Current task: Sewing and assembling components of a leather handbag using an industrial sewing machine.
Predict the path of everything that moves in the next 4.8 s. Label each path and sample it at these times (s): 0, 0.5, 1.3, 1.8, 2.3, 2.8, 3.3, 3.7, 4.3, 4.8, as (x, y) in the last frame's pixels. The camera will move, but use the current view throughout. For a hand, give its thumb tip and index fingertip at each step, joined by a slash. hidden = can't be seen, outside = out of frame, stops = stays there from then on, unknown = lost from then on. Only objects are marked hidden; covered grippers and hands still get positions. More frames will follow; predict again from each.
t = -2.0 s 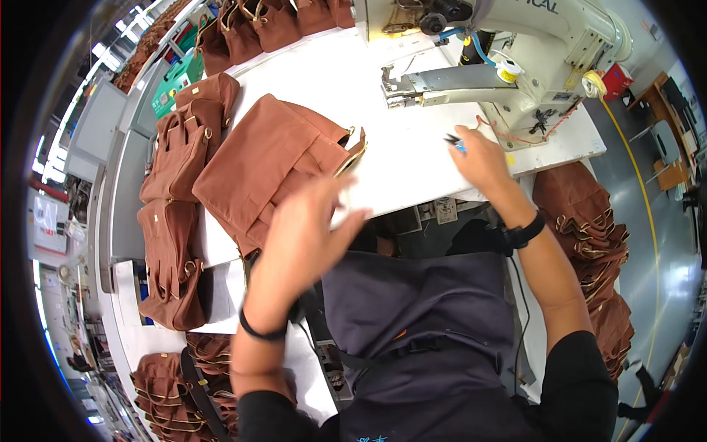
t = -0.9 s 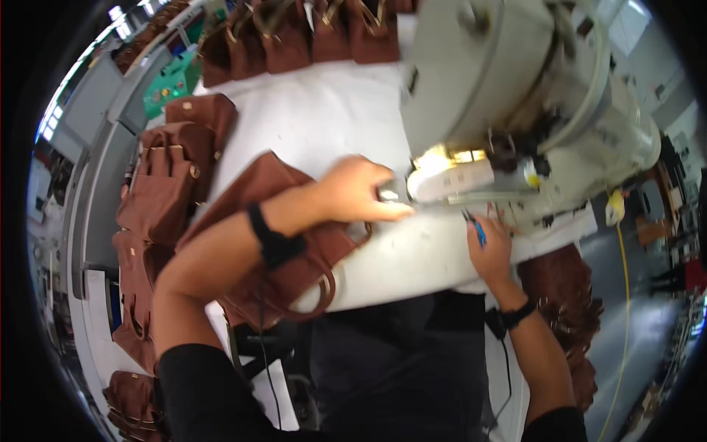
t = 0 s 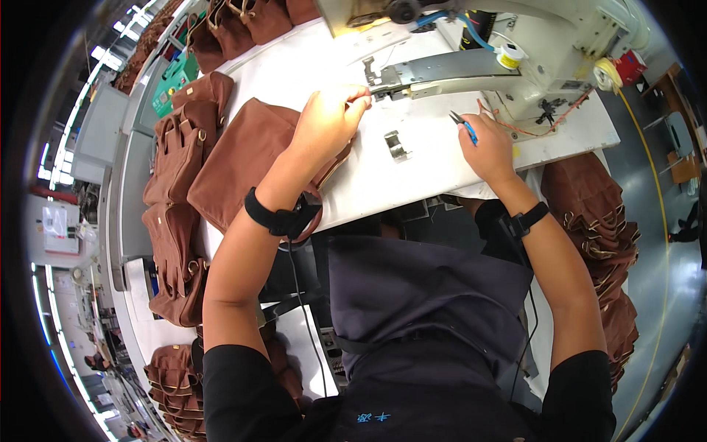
small metal bobbin case: hidden (350, 101) (403, 154) (436, 190) (465, 167) (423, 143) (426, 145) (422, 149) (437, 151) (444, 151)
left hand: (366, 104)/(368, 107) (363, 99)/(361, 106) (386, 170)/(397, 160) (437, 199)/(444, 175) (465, 179)/(463, 160) (432, 147)/(422, 138) (428, 151)/(425, 136) (425, 159)/(422, 140) (440, 162)/(440, 145) (448, 160)/(447, 143)
right hand: (462, 127)/(465, 119) (459, 118)/(460, 103) (409, 169)/(395, 161) (452, 187)/(435, 185) (507, 165)/(489, 155) (582, 81)/(574, 73) (542, 58)/(532, 58) (528, 50)/(523, 61) (538, 85)/(533, 74) (551, 68)/(546, 58)

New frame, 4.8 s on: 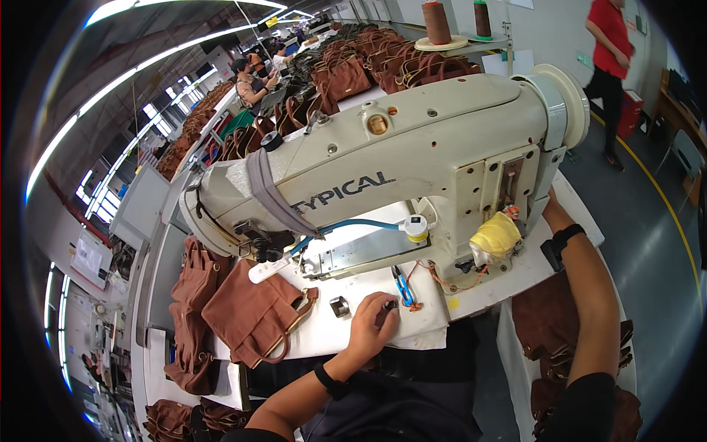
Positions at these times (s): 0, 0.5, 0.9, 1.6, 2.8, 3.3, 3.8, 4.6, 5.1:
small metal bobbin case: (390, 305) (391, 306) (392, 306) (392, 306) (384, 308) (367, 304) hidden hidden hidden
left hand: (394, 313)/(393, 298) (396, 314)/(394, 299) (396, 313)/(394, 299) (397, 313)/(395, 300) (386, 315)/(387, 302) (369, 307)/(369, 297) (401, 331)/(406, 321) (540, 232)/(536, 221) (534, 211)/(537, 222)
right hand: (524, 180)/(520, 168) (545, 204)/(541, 194) (556, 215)/(552, 206) (567, 220)/(560, 212) (527, 199)/(517, 196) (511, 193)/(501, 188) (506, 190)/(510, 188) (507, 189)/(507, 192) (509, 190)/(528, 203)

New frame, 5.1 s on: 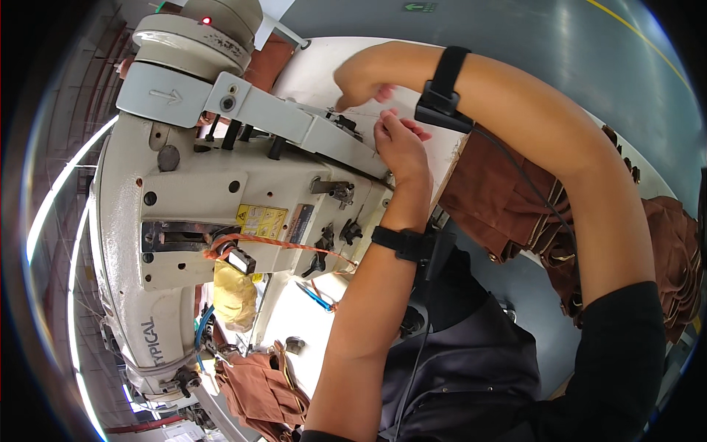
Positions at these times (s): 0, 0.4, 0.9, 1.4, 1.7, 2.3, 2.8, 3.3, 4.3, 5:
blue thread snips on orange cord: (316, 296) (316, 296) (316, 296) (316, 296) (316, 296) (316, 296) (316, 296) (323, 304) (507, 317) hidden
left hand: (381, 107)/(399, 111) (385, 115)/(396, 112) (394, 118)/(401, 111) (394, 117)/(403, 111) (400, 118)/(410, 117) (407, 115)/(414, 113) (435, 83)/(440, 86) (432, 90)/(436, 94) stops
right hand: (337, 113)/(373, 102) (321, 99)/(332, 95) (335, 105)/(340, 101) (334, 109)/(342, 107) (345, 119)/(358, 119) (431, 101)/(445, 86) (376, 347)/(349, 330) (348, 301)/(338, 291) (522, 302)/(524, 292) (514, 320)/(515, 307)

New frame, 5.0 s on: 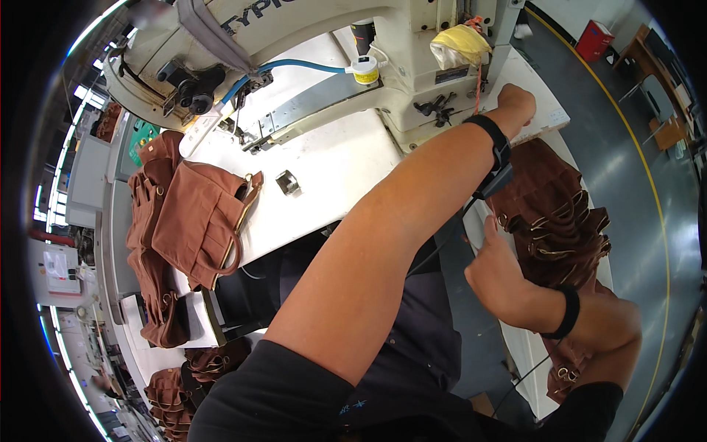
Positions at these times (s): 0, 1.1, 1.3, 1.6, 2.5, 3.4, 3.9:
blue thread snips on orange cord: hidden hidden hidden hidden (450, 294) (515, 89) (475, 61)
left hand: (525, 99)/(528, 104) (525, 106)/(527, 111) (524, 106)/(527, 113) (522, 106)/(524, 114) (518, 106)/(519, 110) (500, 81)/(504, 86) (508, 75)/(515, 79)
right hand: (495, 276)/(499, 267) (460, 269)/(460, 266) (457, 282)/(458, 279) (451, 300)/(455, 301) (450, 296)/(452, 287) (509, 92)/(509, 80) (468, 73)/(459, 73)

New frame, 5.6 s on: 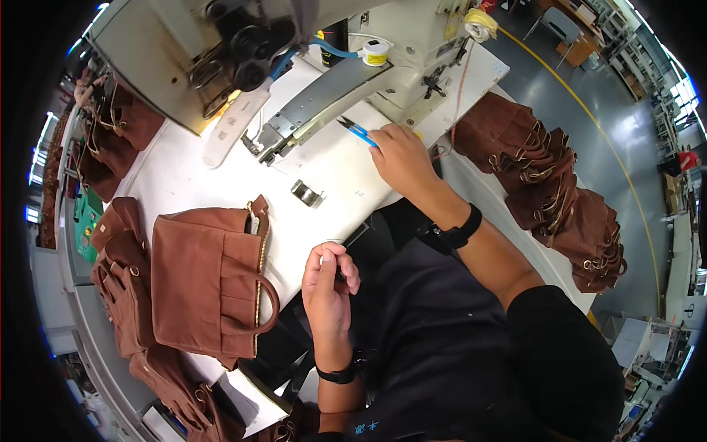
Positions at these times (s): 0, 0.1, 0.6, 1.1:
blue thread snips on orange cord: (358, 131) (360, 132) (367, 125) (375, 125)
bobbin wound with dark thread: (339, 276) (326, 278) (352, 260) (363, 244)
left hand: (323, 249)/(340, 250) (309, 252)/(326, 252) (331, 235)/(349, 234) (341, 231)/(347, 215)
right hand: (370, 148)/(370, 130) (376, 150)/(377, 136) (373, 146)/(384, 139) (357, 252)/(345, 243)

